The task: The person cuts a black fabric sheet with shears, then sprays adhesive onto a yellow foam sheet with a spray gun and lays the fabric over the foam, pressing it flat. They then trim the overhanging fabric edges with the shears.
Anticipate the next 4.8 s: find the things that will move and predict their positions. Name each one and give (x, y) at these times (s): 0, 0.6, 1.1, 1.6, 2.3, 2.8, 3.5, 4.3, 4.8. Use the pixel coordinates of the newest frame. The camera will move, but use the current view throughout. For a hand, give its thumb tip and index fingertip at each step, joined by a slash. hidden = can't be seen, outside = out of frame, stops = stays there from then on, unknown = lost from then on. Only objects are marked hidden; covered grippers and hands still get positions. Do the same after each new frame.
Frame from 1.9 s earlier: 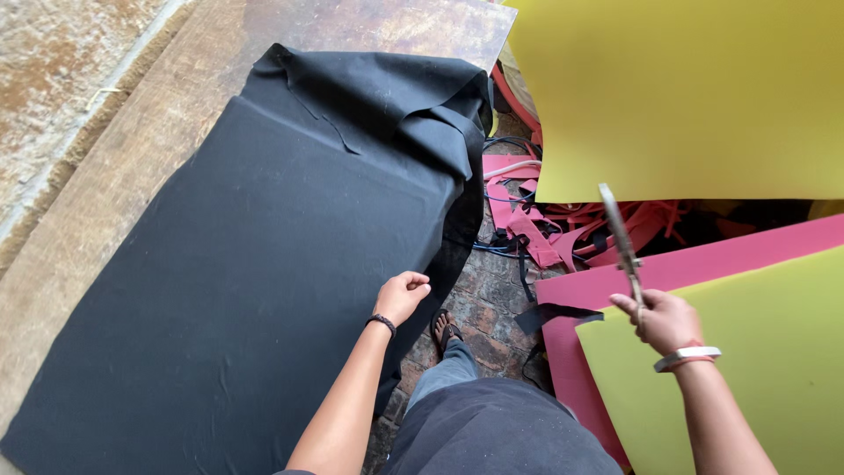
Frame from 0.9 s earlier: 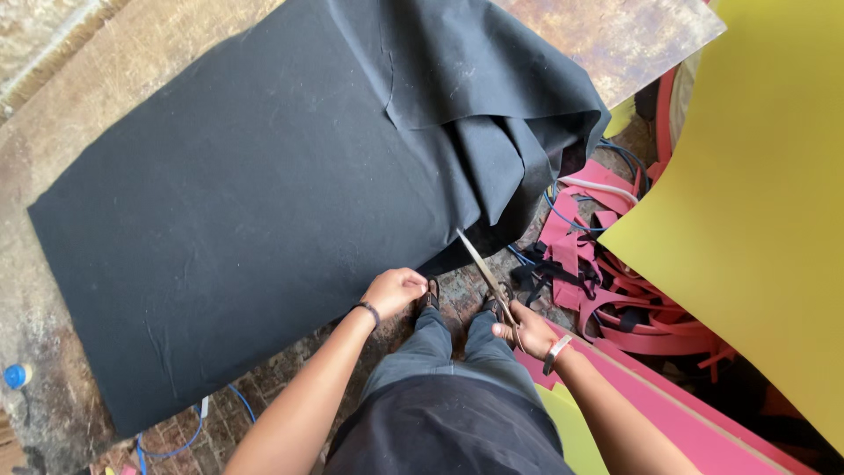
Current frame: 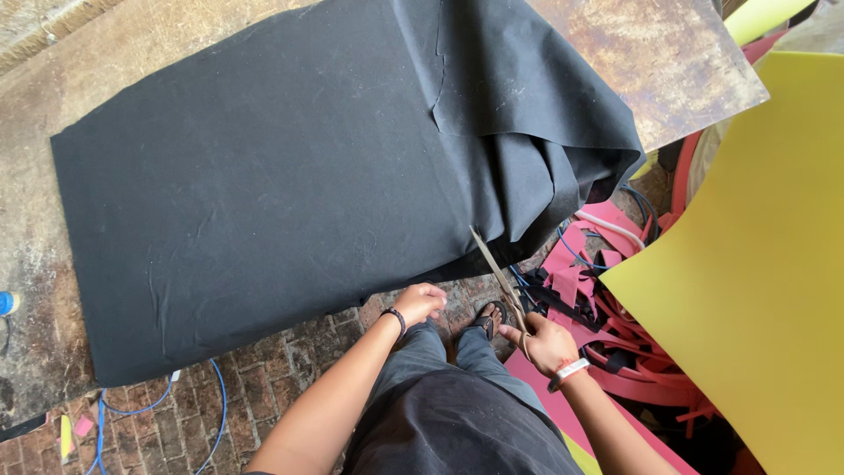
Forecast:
large metal shears: (510, 293) (491, 250) (482, 227) (465, 181) (404, 37) (484, 56) (516, 145) (493, 196) (517, 182)
loose black fabric sheet: (534, 112) (534, 112) (533, 94) (529, 96) (485, 24) (520, 52) (548, 77) stops
black fabric-covered foam panel: (257, 191) (257, 191) (257, 191) (257, 191) (257, 191) (257, 191) (295, 167) (321, 155) (321, 162)
black fabric strip: hidden hidden hidden hidden hidden hidden hidden (427, 253) (466, 246)
left hand: (446, 299)/(448, 295) (436, 266)/(441, 262) (507, 179)/(501, 159) (514, 165)/(513, 168) (419, 64)/(426, 63) (375, 170)/(373, 156) (452, 223)/(426, 233) (492, 240)/(488, 243) (444, 229)/(453, 234)
right hand: (501, 328)/(525, 336) (481, 284)/(507, 293) (466, 252)/(496, 262) (461, 229)/(489, 243) (392, 63)/(423, 75) (477, 85)/(503, 92) (547, 161)/(565, 149) (523, 196)/(522, 180) (554, 181)/(560, 178)

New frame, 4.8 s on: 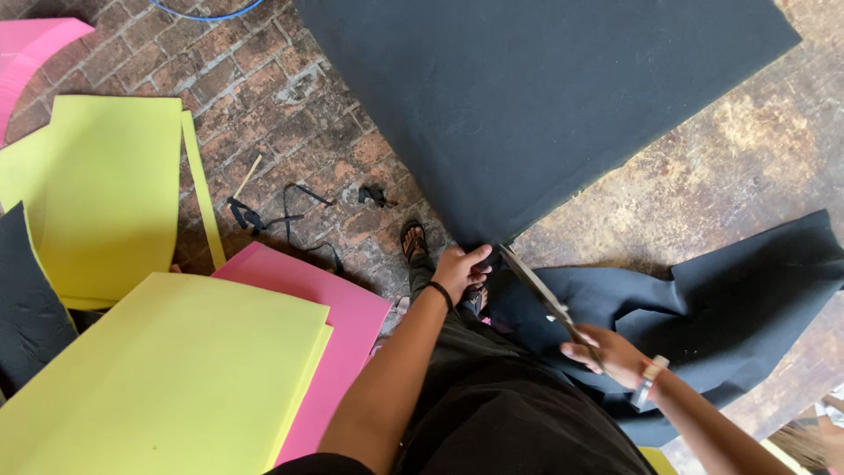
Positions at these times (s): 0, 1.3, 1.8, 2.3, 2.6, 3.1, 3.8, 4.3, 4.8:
large metal shears: (554, 306) (408, 109) (411, 116) (374, 66) outside outside outside outside (362, 19)
black fabric-covered foam panel: (534, 86) (535, 16) (535, 16) (535, 16) (535, 16) (535, 16) (535, 16) (535, 16) (508, 111)
black fabric strip: (477, 270) (411, 174) (353, 77) (345, 74) (307, 92) (227, 68) hidden hidden hidden
left hand: (490, 244)/(485, 252) (418, 250)/(406, 231) (385, 106)/(380, 85) (343, 105)/(351, 106) (308, 119)/(318, 120) (205, 148)/(215, 147) outside outside outside
right hand: (564, 345)/(567, 346) (407, 132)/(424, 151) (416, 143)/(429, 162) (374, 88)/(389, 109) (325, 12)/(346, 39) outside outside outside (327, 17)/(310, 34)

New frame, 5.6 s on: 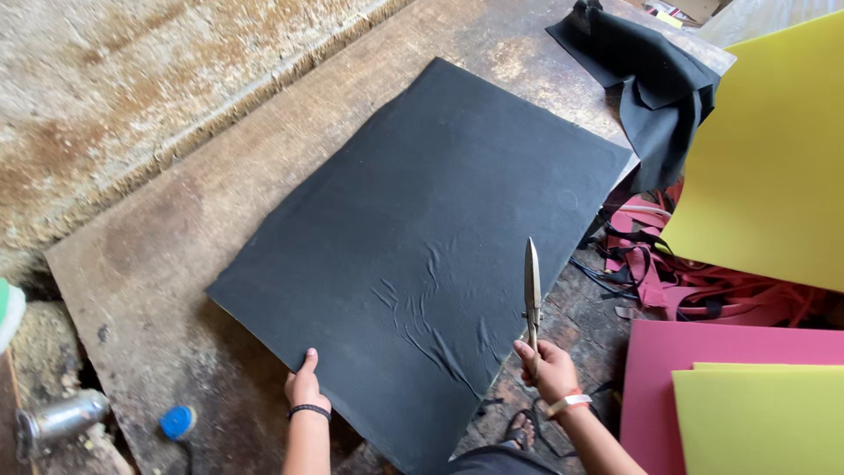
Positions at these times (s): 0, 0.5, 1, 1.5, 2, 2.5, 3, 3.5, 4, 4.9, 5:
large metal shears: (533, 314) (573, 278) (565, 256) (477, 73) (484, 202) (547, 213) (576, 206) (601, 188) (584, 202) (548, 235) (534, 248)
black fabric-covered foam panel: (422, 251) (429, 255) (465, 252) (422, 171) (370, 245) (355, 274) (346, 258) stops
black fabric strip: hidden hidden hidden hidden hidden hidden hidden (554, 246) (555, 247) (551, 252) (541, 262)
left hand: (312, 348)/(308, 349) (332, 302)/(313, 284) (343, 207)/(322, 211) (311, 241)/(314, 249) (443, 290)/(442, 291) (426, 348)/(413, 354) (535, 277)/(538, 281) (551, 243)/(552, 244) (549, 243)/(551, 244) (553, 242)/(553, 245) (555, 245)/(555, 249)
right hand: (518, 341)/(522, 356) (539, 294)/(561, 307) (556, 286)/(566, 277) (502, 85)/(516, 71) (504, 226)/(507, 201) (567, 241)/(574, 223) (602, 211)/(605, 214) (628, 180)/(632, 178) (606, 196)/(608, 196) (569, 230)/(576, 220) (554, 245)/(560, 234)

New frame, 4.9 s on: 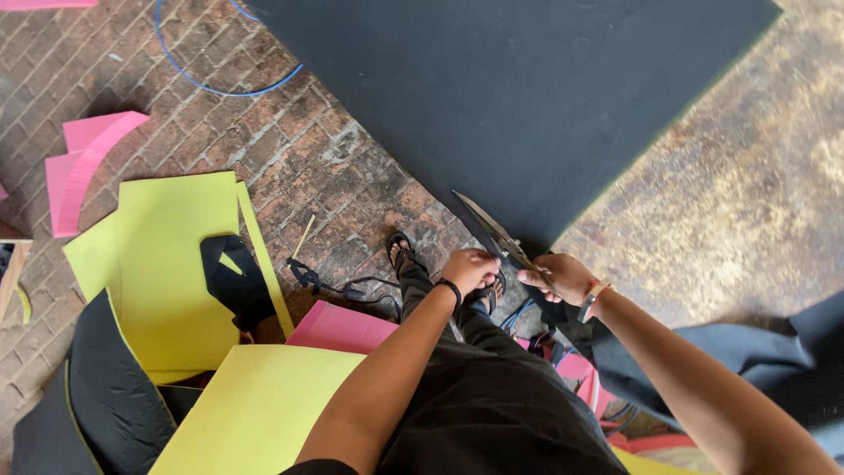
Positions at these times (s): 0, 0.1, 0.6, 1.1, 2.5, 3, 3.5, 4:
large metal shears: (512, 248) (491, 226) (390, 126) (390, 132) (363, 96) (278, 7) outside outside
black fabric strip: (491, 253) (478, 240) (429, 211) (362, 119) (344, 105) (315, 82) (255, 104) (111, 63)
left hand: (503, 257)/(502, 260) (500, 260)/(497, 263) (473, 288)/(466, 284) (335, 121)/(333, 118) (333, 86)/(337, 103) (318, 89)/(321, 101) (243, 103)/(242, 114) (69, 22)/(75, 40)
right hand: (515, 274)/(533, 289) (493, 249)/(511, 264) (391, 147)/(412, 165) (397, 158)/(415, 173) (374, 127)/(387, 141) (286, 34)/(302, 47) outside/(240, 3) outside

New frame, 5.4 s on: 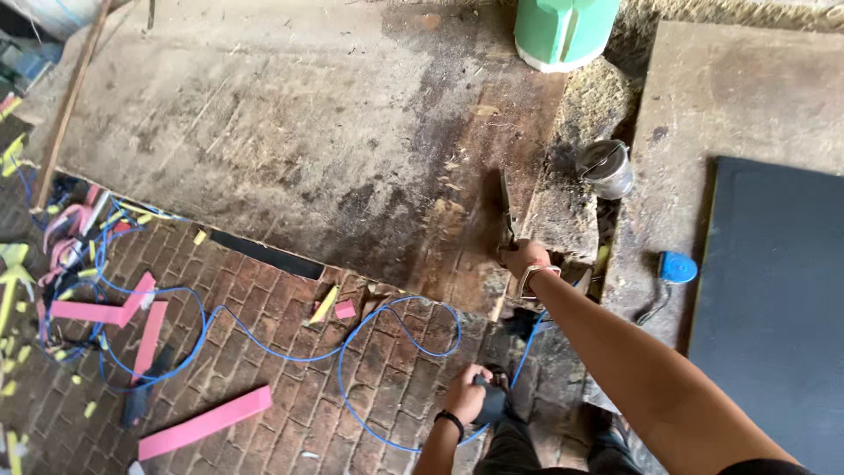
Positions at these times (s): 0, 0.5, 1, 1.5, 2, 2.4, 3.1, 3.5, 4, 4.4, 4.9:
black fabric-covered foam panel: (778, 303) (778, 303) (778, 303) (778, 303) outside outside outside outside outside stops
black fabric strip: (491, 400) (595, 429) outside outside outside stops
left hand: (480, 380)/(490, 370) (609, 414)/(615, 398) outside outside (778, 419)/(757, 373) (808, 320)/(764, 290) outside outside outside outside outside
right hand: (499, 252)/(509, 250) (607, 425)/(584, 408) outside outside outside outside outside outside outside outside outside

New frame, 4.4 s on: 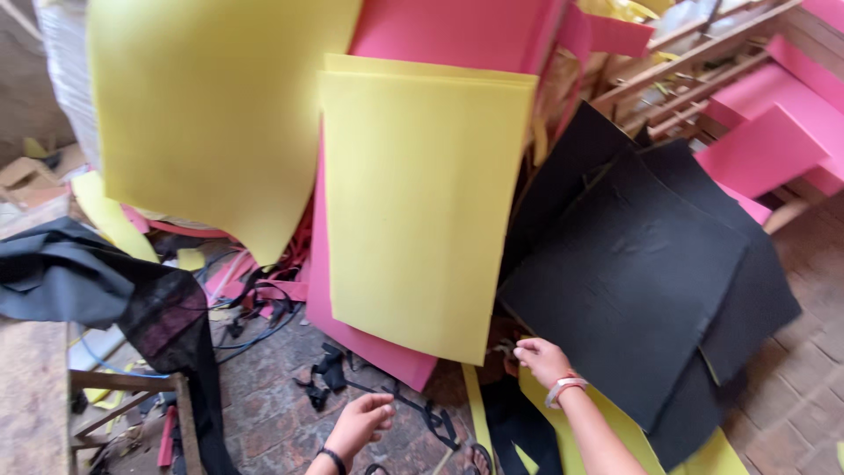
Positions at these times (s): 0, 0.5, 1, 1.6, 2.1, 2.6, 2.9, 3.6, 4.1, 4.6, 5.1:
yellow foam sheet: (415, 211) (415, 211) (415, 211) (410, 204) (252, 217) outside outside outside outside outside outside
left hand: (389, 407)/(393, 399) (340, 358)/(346, 350) (354, 319)/(359, 315) (382, 291)/(381, 288) (332, 290)/(332, 287) outside outside outside outside outside outside
right hand: (514, 348)/(514, 342) (423, 311)/(428, 302) (495, 193)/(522, 175) (465, 192)/(480, 180) (235, 265)/(224, 259) outside outside (9, 460)/outside (87, 433)/(84, 424) (86, 432)/(97, 431) outside/(5, 473)

